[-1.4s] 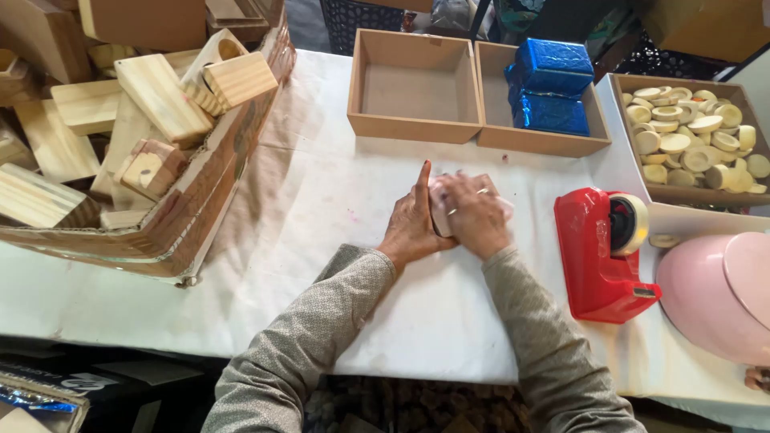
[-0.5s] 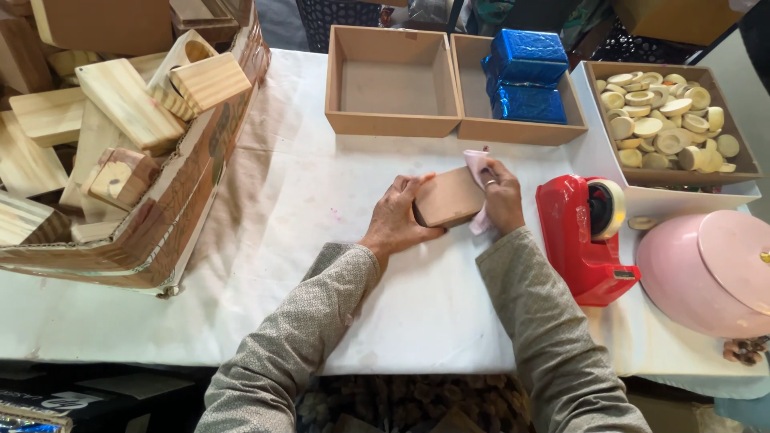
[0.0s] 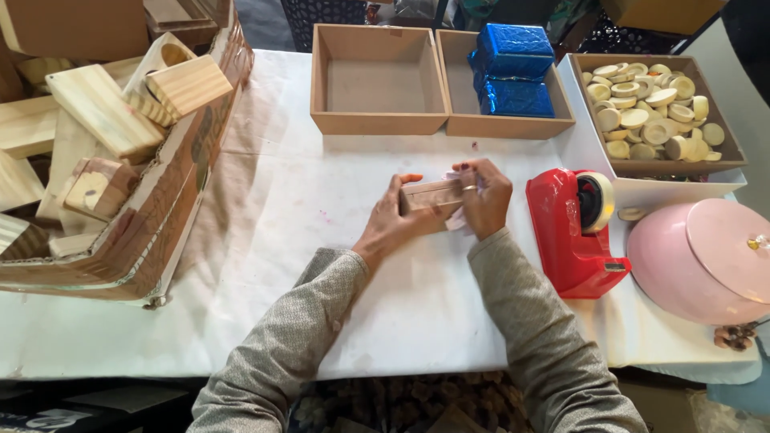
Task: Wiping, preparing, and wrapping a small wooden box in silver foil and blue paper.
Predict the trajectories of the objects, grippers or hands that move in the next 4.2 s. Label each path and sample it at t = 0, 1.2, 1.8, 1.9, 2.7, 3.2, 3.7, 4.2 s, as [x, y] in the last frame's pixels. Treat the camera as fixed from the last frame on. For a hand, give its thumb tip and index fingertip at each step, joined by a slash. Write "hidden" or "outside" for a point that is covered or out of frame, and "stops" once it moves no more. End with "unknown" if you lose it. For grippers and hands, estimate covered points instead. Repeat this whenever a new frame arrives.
small brown wooden box: [432, 198] [451, 200] [418, 186] [431, 199] [424, 196] [419, 179] [415, 189] [409, 192]
pink cloth: [463, 196] [485, 193] [460, 204] [481, 195] [457, 192] [461, 177] [457, 188] [422, 174]
left hand: [429, 203]/[419, 185] [447, 228]/[433, 193] [394, 175]/[389, 161] [408, 184]/[405, 173] [433, 208]/[389, 156] [401, 179]/[371, 167] [417, 190]/[395, 170] [397, 184]/[381, 175]
right hand: [463, 168]/[457, 168] [498, 168]/[481, 166] [469, 156]/[448, 144] [477, 153]/[452, 149] [466, 163]/[438, 160] [457, 163]/[450, 151] [471, 159]/[447, 156] [426, 198]/[422, 168]

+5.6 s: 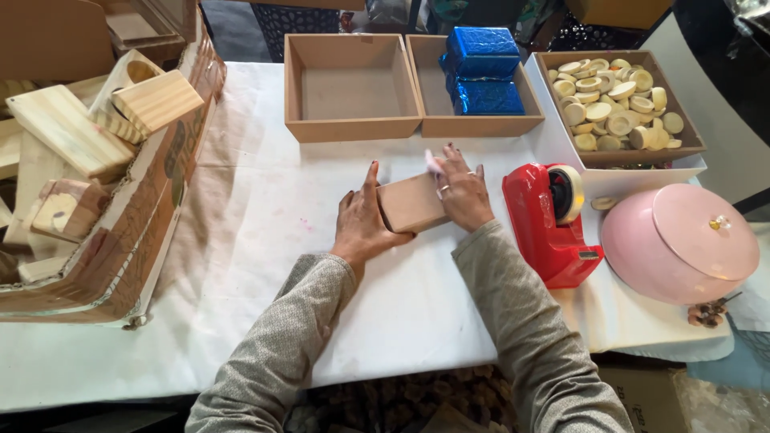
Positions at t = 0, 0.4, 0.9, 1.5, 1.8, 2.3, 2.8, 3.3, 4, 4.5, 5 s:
small brown wooden box: [414, 203] [411, 201] [421, 202] [408, 195] [404, 199] [406, 192] [410, 196] [408, 201] [402, 198] [389, 178] [357, 179]
pink cloth: [434, 168] [404, 179] [402, 190] [437, 163] [408, 185] [431, 157] [430, 156] [421, 163] [430, 157] [429, 173] [397, 190]
left hand: [412, 244]/[374, 164] [412, 237]/[365, 158] [410, 233]/[374, 158] [409, 231]/[363, 151] [409, 231]/[359, 153] [416, 214]/[355, 154] [416, 222]/[382, 175] [415, 226]/[399, 199] [392, 195]/[369, 163] [367, 177]/[352, 174] [359, 178]/[318, 156]
right hand: [440, 180]/[438, 155] [402, 201]/[388, 173] [408, 195]/[400, 176] [436, 168]/[433, 161] [418, 188]/[412, 172] [435, 169]/[428, 151] [442, 160]/[434, 157] [429, 169]/[427, 165] [449, 156]/[431, 147] [442, 163]/[424, 156] [410, 189]/[396, 178]

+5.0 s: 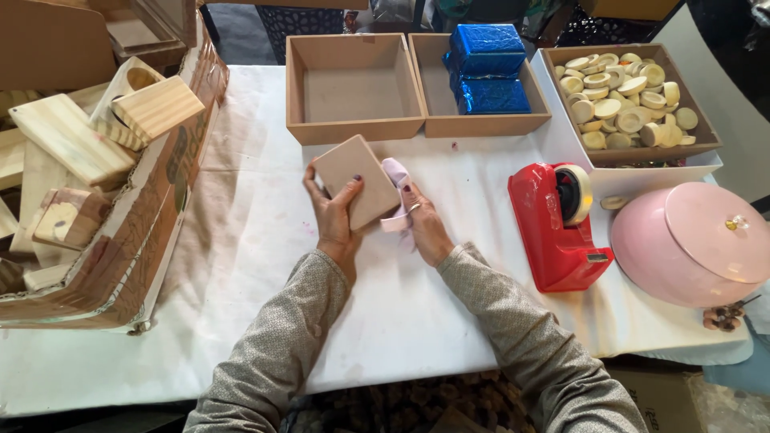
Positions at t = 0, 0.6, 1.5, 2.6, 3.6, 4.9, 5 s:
small brown wooden box: [356, 183] [402, 206] [357, 187] [418, 201] [386, 201] [365, 182] [386, 198]
pink cloth: [397, 192] [427, 160] [396, 185] [438, 152] [412, 163] [414, 190] [418, 162]
left hand: [358, 182]/[317, 160] [388, 197]/[377, 185] [361, 182]/[325, 163] [404, 206]/[379, 179] [371, 187]/[363, 179] [343, 173]/[334, 170] [365, 182]/[354, 175]
right hand: [410, 192]/[396, 180] [444, 165]/[428, 160] [406, 187]/[390, 183] [452, 160]/[432, 159] [417, 189]/[412, 170] [421, 174]/[403, 165] [435, 167]/[416, 165]

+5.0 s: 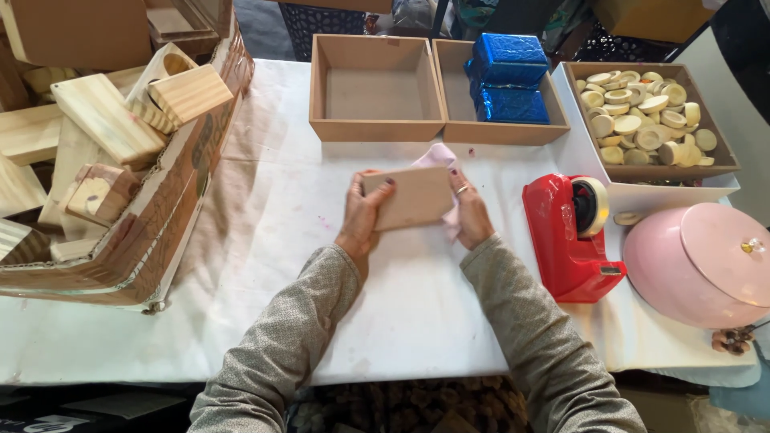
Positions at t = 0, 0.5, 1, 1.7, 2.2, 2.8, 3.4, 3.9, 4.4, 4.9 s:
small brown wooden box: [408, 198] [399, 187] [405, 198] [405, 194] [392, 184] [386, 180] [398, 201] [423, 193] [395, 188] [393, 204]
pink cloth: [442, 165] [420, 141] [479, 175] [449, 186] [440, 201] [437, 203] [441, 190] [471, 169] [445, 199] [434, 193]
left hand: [389, 181]/[378, 173] [379, 175]/[369, 171] [389, 183]/[380, 174] [387, 182]/[375, 176] [369, 172]/[361, 172] [366, 173]/[357, 173] [398, 193]/[372, 163] [400, 192]/[375, 171] [377, 180]/[362, 176] [393, 187]/[374, 166]
right hand: [459, 171]/[439, 168] [451, 173]/[435, 162] [479, 175]/[488, 164] [448, 176]/[439, 168] [446, 179]/[434, 171] [444, 181]/[428, 172] [440, 185]/[421, 179] [468, 170]/[457, 163] [446, 182]/[435, 172] [429, 189]/[415, 183]

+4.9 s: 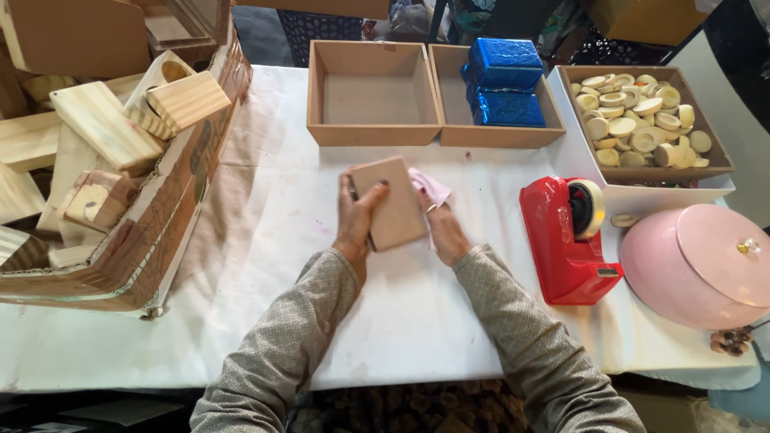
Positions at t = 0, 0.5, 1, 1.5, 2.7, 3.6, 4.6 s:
small brown wooden box: [389, 203] [426, 203] [420, 210] [417, 200] [391, 183] [418, 200] [429, 224]
pink cloth: [430, 192] [466, 168] [415, 184] [453, 168] [444, 188] [444, 167] [449, 168]
left hand: [389, 187]/[369, 166] [407, 205]/[384, 174] [411, 205]/[402, 189] [401, 193]/[394, 179] [369, 175]/[349, 160] [420, 212]/[395, 175] [423, 225]/[404, 178]
right hand: [425, 189]/[411, 182] [457, 172]/[452, 165] [415, 198]/[408, 177] [464, 171]/[442, 166] [436, 189]/[431, 173] [436, 179]/[439, 161] [464, 168]/[443, 166]

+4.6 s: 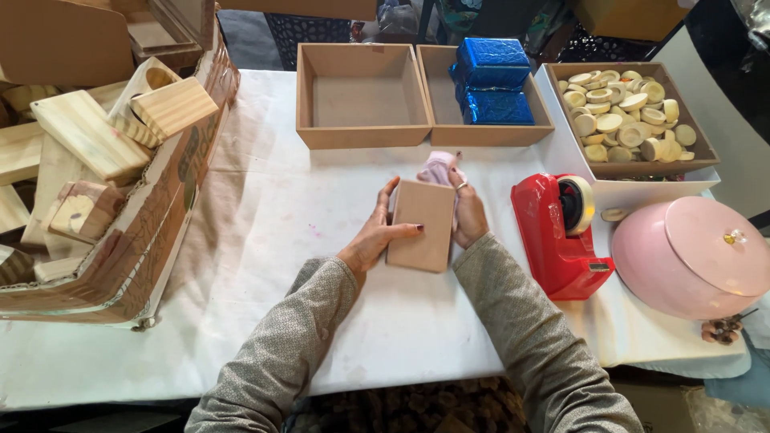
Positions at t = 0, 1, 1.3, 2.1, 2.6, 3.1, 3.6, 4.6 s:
small brown wooden box: [421, 225] [402, 201] [392, 192] [396, 192] [418, 205] [367, 197] [424, 220] [414, 206]
pink cloth: [439, 168] [446, 180] [443, 177] [446, 185] [449, 168] [414, 200] [456, 172] [448, 172]
left hand: [415, 226]/[395, 179] [385, 195]/[365, 169] [372, 186]/[345, 161] [378, 190]/[366, 175] [393, 202]/[374, 181] [361, 182]/[342, 175] [411, 222]/[398, 190] [395, 203]/[390, 185]
right hand: [454, 168]/[433, 166] [437, 178]/[429, 174] [443, 175]/[430, 169] [449, 170]/[429, 166] [449, 171]/[435, 165] [404, 197]/[394, 183] [454, 171]/[447, 165] [458, 171]/[441, 166]

